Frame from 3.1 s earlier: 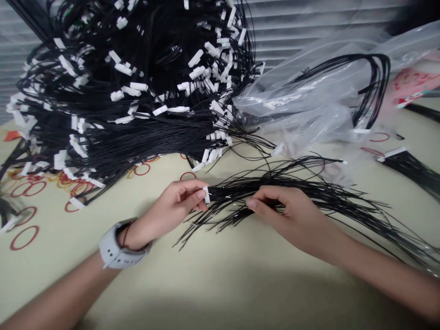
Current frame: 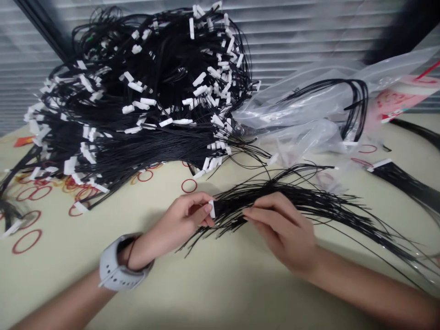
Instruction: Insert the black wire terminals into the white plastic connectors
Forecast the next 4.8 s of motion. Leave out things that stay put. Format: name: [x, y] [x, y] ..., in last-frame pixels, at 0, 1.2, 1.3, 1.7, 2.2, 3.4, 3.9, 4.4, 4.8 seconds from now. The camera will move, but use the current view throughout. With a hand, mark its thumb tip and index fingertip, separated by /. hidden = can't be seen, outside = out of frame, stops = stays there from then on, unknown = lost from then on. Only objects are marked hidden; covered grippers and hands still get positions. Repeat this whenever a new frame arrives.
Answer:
black wire harness with white connector: [225, 205] [232, 221] [232, 221] [233, 223] [231, 222] [231, 229] [230, 219] [233, 221] [234, 224]
single black wire with terminal: [244, 214] [239, 219] [239, 220] [239, 223] [237, 223] [234, 228] [240, 217] [241, 223] [243, 227]
left hand: [216, 204]/[217, 210] [226, 222]/[227, 225] [226, 222]/[228, 224] [227, 222]/[228, 223] [227, 222]/[229, 223] [228, 227]/[230, 232] [223, 218]/[225, 217] [230, 219]/[230, 219] [228, 224]/[230, 224]
right hand: [255, 215]/[246, 212] [251, 223]/[245, 221] [251, 223]/[245, 222] [247, 226]/[244, 227] [245, 223]/[242, 227] [239, 226]/[238, 231] [252, 221]/[243, 215] [250, 230]/[239, 213] [250, 233]/[242, 216]

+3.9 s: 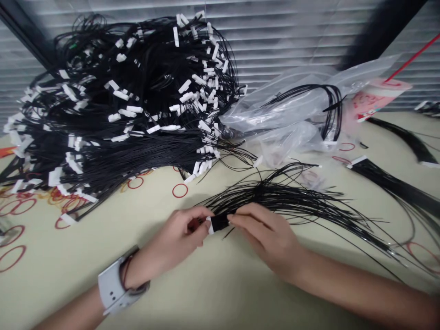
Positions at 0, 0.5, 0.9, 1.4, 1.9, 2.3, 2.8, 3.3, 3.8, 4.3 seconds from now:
black wire harness with white connector: [220, 222] [221, 224] [223, 227] [223, 230] [223, 221] [216, 205] [212, 200] [214, 203] [216, 205] [217, 210]
single black wire with terminal: [229, 220] [229, 226] [230, 230] [231, 232] hidden hidden hidden hidden hidden hidden
single black wire with terminal: hidden hidden hidden hidden hidden hidden hidden [231, 231] [221, 244] [223, 231]
left hand: [213, 221]/[215, 220] [218, 223]/[220, 222] [216, 227]/[220, 227] [218, 229]/[219, 231] [212, 224]/[218, 219] [192, 211]/[202, 205] [200, 205]/[204, 204] [204, 206]/[205, 205] [207, 209]/[209, 205] [210, 212]/[211, 209]
right hand: [240, 223]/[231, 218] [238, 232]/[226, 216] [238, 235]/[229, 219] [237, 237]/[231, 228] [237, 240]/[230, 235] [236, 229]/[225, 223] [235, 220]/[233, 221] [236, 229]/[233, 234] [226, 243]/[222, 247] [228, 234]/[224, 239]

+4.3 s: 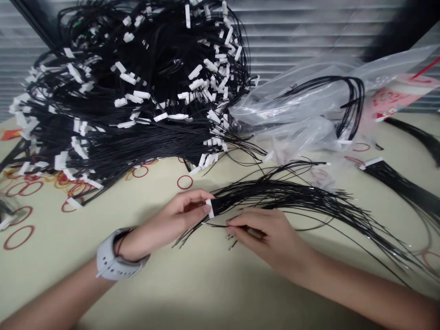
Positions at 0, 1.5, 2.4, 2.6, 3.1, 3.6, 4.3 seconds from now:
black wire harness with white connector: [223, 204] [223, 213] [223, 215] stops
left hand: [216, 205]/[216, 203] [216, 213]/[216, 210] [216, 215]/[217, 211] [217, 217]/[219, 216] [218, 221]/[220, 222] [218, 219]/[219, 219] [221, 217]/[221, 218]
right hand: [233, 229]/[229, 233] [244, 227]/[241, 232] [243, 229]/[240, 234] [243, 227]/[240, 232] [241, 229]/[238, 233] [240, 225]/[238, 232] [235, 222]/[235, 232]

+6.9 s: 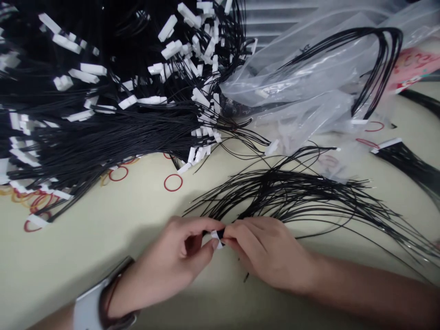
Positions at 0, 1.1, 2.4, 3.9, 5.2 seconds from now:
black wire harness with white connector: [221, 236] [219, 224] [215, 216] [220, 231] [220, 220]
single black wire with terminal: [224, 239] [229, 231] hidden hidden hidden
single black wire with terminal: hidden hidden [236, 225] [226, 233] [230, 235]
left hand: [221, 238]/[223, 230] [214, 227]/[217, 215] [204, 219]/[208, 208] [208, 233]/[221, 220] [211, 226]/[214, 211]
right hand: [232, 237]/[232, 241] [238, 234]/[226, 224] [243, 223]/[243, 234] [233, 236]/[234, 239] [241, 240]/[233, 242]

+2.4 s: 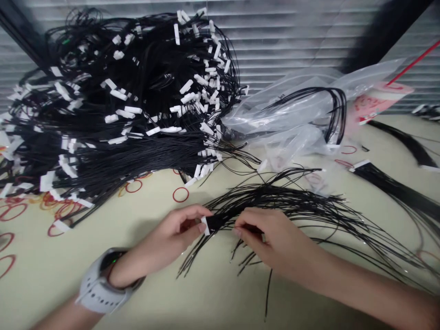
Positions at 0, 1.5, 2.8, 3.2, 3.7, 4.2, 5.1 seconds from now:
black wire harness with white connector: [218, 221] [222, 235] [221, 225] [221, 227] [220, 232] [220, 244] hidden
bundle of loose black wires: [292, 202] [292, 202] [292, 202] [292, 202] [292, 202] [292, 202] [286, 212]
single black wire with terminal: [236, 229] [227, 238] [230, 237] [230, 241] [224, 241] [225, 246] hidden
left hand: [209, 222]/[212, 215] [212, 235]/[222, 225] [214, 228]/[217, 218] [216, 228]/[217, 220] [215, 232]/[219, 224] [211, 243]/[220, 235] [325, 234]/[289, 207]
right hand: [242, 227]/[241, 237] [233, 240]/[234, 244] [240, 242]/[233, 242] [240, 245]/[235, 249] [238, 245]/[220, 234] [231, 245]/[218, 237] [321, 156]/[281, 182]

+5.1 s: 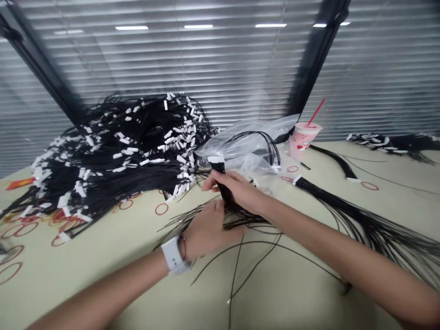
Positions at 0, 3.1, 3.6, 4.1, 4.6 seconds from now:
black wire harness with white connector: [223, 182] [296, 187] stops
bundle of loose black wires: [237, 217] [214, 213] [213, 209] [154, 222] [154, 222]
left hand: [240, 221]/[229, 209] [177, 237]/[180, 214] [193, 219]/[196, 215] unknown
right hand: [212, 173]/[207, 189] [310, 178]/[314, 173] [229, 217]/[230, 208] [151, 197]/[156, 195] [125, 193]/[130, 192]

